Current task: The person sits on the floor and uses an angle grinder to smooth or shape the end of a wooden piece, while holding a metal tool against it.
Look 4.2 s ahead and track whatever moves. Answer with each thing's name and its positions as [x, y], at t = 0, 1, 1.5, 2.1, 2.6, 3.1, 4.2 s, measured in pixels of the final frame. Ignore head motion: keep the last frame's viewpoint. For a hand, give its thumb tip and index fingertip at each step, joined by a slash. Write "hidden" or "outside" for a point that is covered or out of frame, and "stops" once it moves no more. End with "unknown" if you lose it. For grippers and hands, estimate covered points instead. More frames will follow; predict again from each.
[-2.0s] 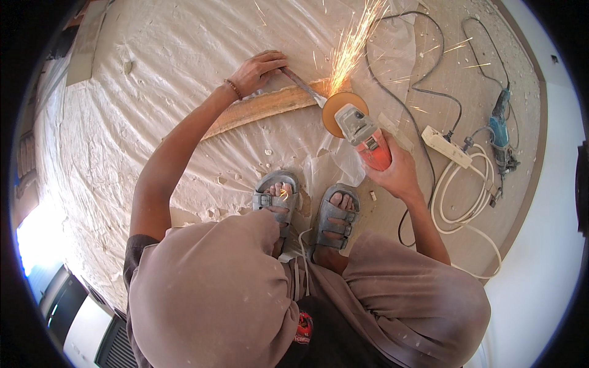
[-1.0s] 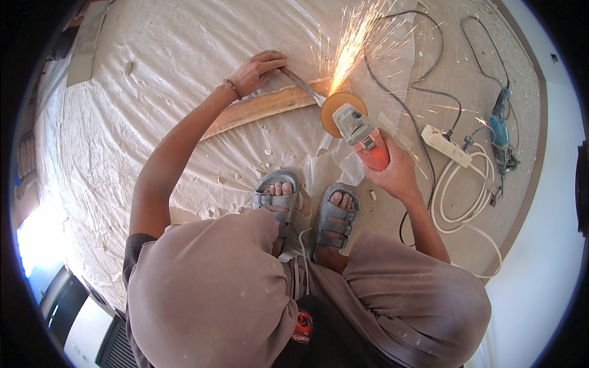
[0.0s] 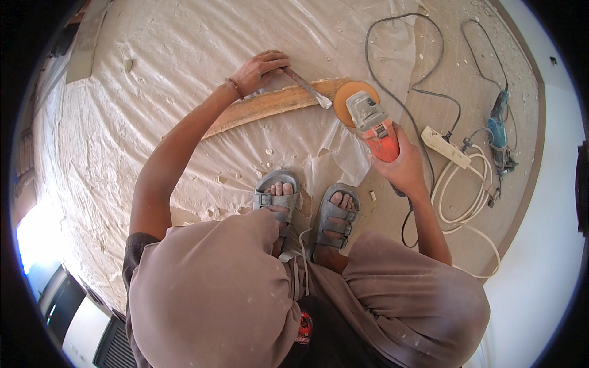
orange angle grinder: [376, 127] [372, 121] [371, 117] [369, 115] [367, 113] [364, 111] [365, 120]
right hand: [374, 156]/[389, 122] [372, 151]/[386, 117] [371, 148]/[385, 115] [368, 144]/[382, 112] [368, 144]/[381, 109] [366, 142]/[378, 108] [364, 151]/[380, 114]

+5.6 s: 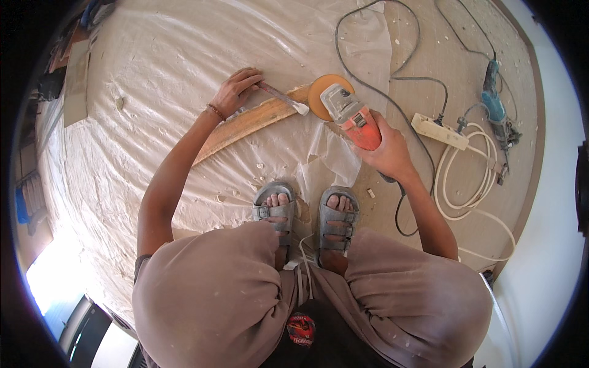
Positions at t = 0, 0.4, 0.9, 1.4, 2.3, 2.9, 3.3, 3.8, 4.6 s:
orange angle grinder: [354, 118] [357, 115] [353, 118] [350, 117] [346, 116] [344, 113] [345, 111] [339, 116] [397, 129]
metal chisel bit: [281, 96] [281, 96] [281, 96] [279, 95] [278, 95] [279, 96] [281, 95] [273, 97] [264, 67]
left hand: [256, 86]/[262, 75] [256, 86]/[262, 75] [255, 86]/[263, 77] [255, 86]/[262, 75] [253, 88]/[261, 80] [256, 93]/[261, 79] [250, 94]/[257, 86] [252, 94]/[257, 85] [258, 86]/[260, 77]
right hand: [356, 148]/[367, 112] [358, 145]/[370, 109] [356, 148]/[366, 111] [354, 147]/[364, 111] [351, 145]/[360, 108] [348, 143]/[359, 105] [348, 142]/[359, 104] [346, 145]/[355, 106] [382, 161]/[399, 125]

